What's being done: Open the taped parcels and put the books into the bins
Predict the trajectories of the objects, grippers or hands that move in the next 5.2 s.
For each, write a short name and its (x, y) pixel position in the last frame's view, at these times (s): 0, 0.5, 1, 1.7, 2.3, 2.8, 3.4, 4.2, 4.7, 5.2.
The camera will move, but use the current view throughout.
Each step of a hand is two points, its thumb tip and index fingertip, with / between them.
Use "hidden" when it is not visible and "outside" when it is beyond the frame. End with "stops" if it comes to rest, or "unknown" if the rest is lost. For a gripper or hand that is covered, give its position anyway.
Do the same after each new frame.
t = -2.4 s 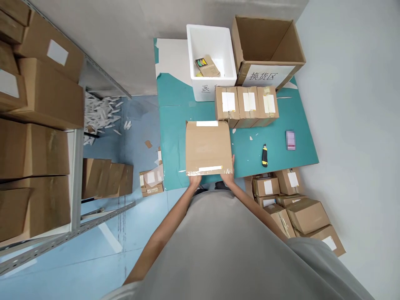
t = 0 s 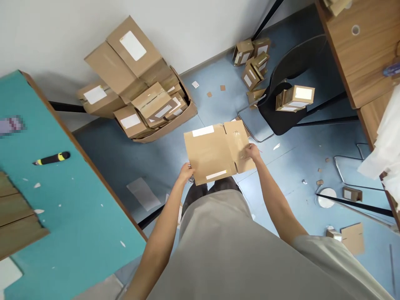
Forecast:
flattened cardboard box: (219, 152) (235, 134) (235, 134) hidden hidden hidden hidden hidden hidden hidden
taped cardboard parcel: (9, 196) (9, 196) (9, 196) (9, 196) outside outside (60, 187) (113, 200) (104, 206) (110, 200)
left hand: (198, 169)/(196, 164) (223, 165)/(222, 160) (180, 162)/(177, 160) (33, 226)/(39, 220) outside outside (53, 252)/(58, 249) (100, 233)/(97, 237) (73, 246)/(87, 238) (98, 233)/(101, 230)
right hand: (245, 150)/(246, 145) (250, 144)/(252, 141) (210, 149)/(208, 147) (21, 190)/(33, 177) outside outside (17, 217)/outside (78, 208)/(63, 200) (30, 221)/(57, 209) (60, 204)/(71, 199)

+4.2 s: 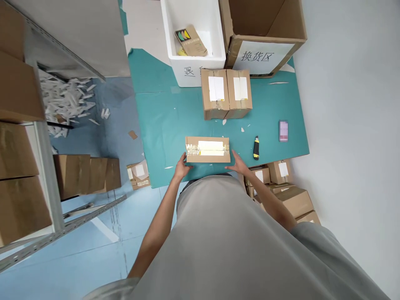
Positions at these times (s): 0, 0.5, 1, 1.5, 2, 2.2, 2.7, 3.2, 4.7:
taped cardboard parcel: (208, 150) (207, 147) (208, 148) (209, 150) (209, 149) (210, 151) (205, 148) (205, 147) (228, 148)
left hand: (193, 166)/(188, 152) (195, 156)/(193, 155) (194, 164)/(194, 161) (192, 153)/(190, 154) (193, 163)/(191, 159) (196, 167)/(195, 161) (189, 152)/(190, 157) (191, 164)/(189, 163) (248, 168)/(249, 156)
right hand: (221, 166)/(229, 148) (228, 147)/(225, 148) (229, 154)/(227, 154) (230, 144)/(229, 147) (234, 154)/(232, 151) (227, 160)/(226, 153) (225, 149)/(225, 152) (225, 158)/(224, 156) (241, 148)/(242, 147)

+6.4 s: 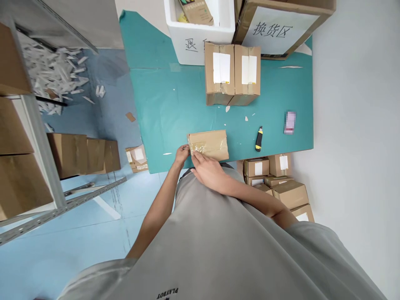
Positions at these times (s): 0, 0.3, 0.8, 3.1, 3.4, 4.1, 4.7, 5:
taped cardboard parcel: (209, 146) (215, 143) (219, 138) (212, 135) (212, 135) (216, 134) stops
taped cardboard parcel: (248, 74) (248, 74) (248, 74) hidden (272, 69) stops
taped cardboard parcel: (220, 73) (220, 73) (220, 73) (240, 72) (243, 70) stops
yellow and black utility knife: (259, 139) (259, 139) (259, 139) (259, 139) (259, 139) (233, 139) (203, 138) (201, 136)
left hand: (191, 144)/(190, 145) (196, 143)/(193, 145) (201, 141)/(196, 138) (228, 93)/(224, 88) (232, 90)/(226, 86) (207, 138)/(198, 123) (202, 142)/(199, 126) (202, 141)/(200, 125)
right hand: (193, 168)/(190, 156) (211, 154)/(213, 147) (241, 138)/(241, 137) unknown

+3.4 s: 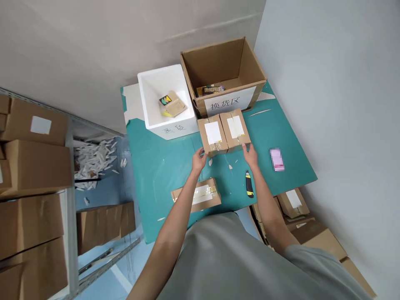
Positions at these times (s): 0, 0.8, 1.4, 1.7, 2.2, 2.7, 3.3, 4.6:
taped cardboard parcel: (198, 197) (201, 195) (202, 192) (202, 191) (202, 191) (201, 190) (200, 192) (207, 193)
yellow and black utility knife: (249, 184) (216, 197) (181, 211) (179, 209) (179, 208) (193, 199) (233, 185) (219, 202)
left hand: (208, 152)/(204, 148) (189, 206)/(183, 189) (187, 209)/(186, 190) (187, 207)/(186, 189) (187, 207)/(185, 189) (187, 205)/(185, 189) (186, 203)/(181, 191) (195, 199)/(193, 193)

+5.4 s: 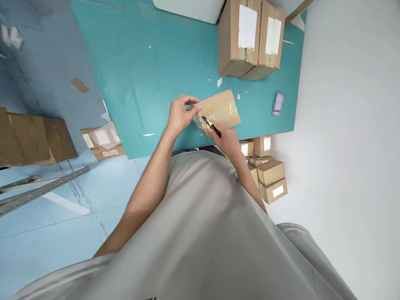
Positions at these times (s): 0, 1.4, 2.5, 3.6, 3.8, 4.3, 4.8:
yellow and black utility knife: (212, 127) (208, 133) (239, 121) (240, 123) (240, 122) (239, 131) (237, 134)
left hand: (200, 108)/(198, 103) (201, 111)/(199, 108) (207, 126)/(194, 103) (238, 125)/(238, 114) (236, 125)/(237, 114) (233, 126)/(235, 118) (230, 127)/(231, 118)
right hand: (210, 129)/(209, 121) (213, 137)/(209, 136) (238, 120)/(234, 120) (241, 125)/(240, 116) (241, 124)/(239, 115) (241, 132)/(239, 125) (240, 138)/(237, 131)

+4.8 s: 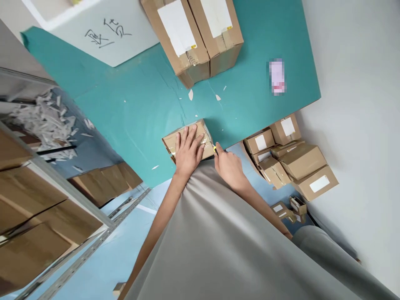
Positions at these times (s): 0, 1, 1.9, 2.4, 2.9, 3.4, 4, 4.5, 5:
taped cardboard parcel: (189, 142) (189, 141) (189, 142) (185, 146) (164, 155) (185, 145) (186, 143) stops
yellow and black utility knife: (216, 150) (216, 149) (217, 150) (223, 157) (203, 145) (213, 132) (178, 151) (182, 147) (195, 143)
left hand: (204, 145)/(205, 134) (203, 145)/(202, 135) (205, 145)/(206, 135) (203, 150)/(199, 133) (157, 173)/(147, 156) (174, 156)/(163, 141) (173, 156)/(169, 139) stops
right hand: (217, 155)/(217, 144) (219, 155)/(216, 143) (218, 154)/(219, 144) (219, 155)/(216, 151) (199, 136)/(201, 143) (211, 134)/(214, 131) (178, 154)/(181, 149) (175, 150)/(177, 148) (186, 150)/(189, 148)

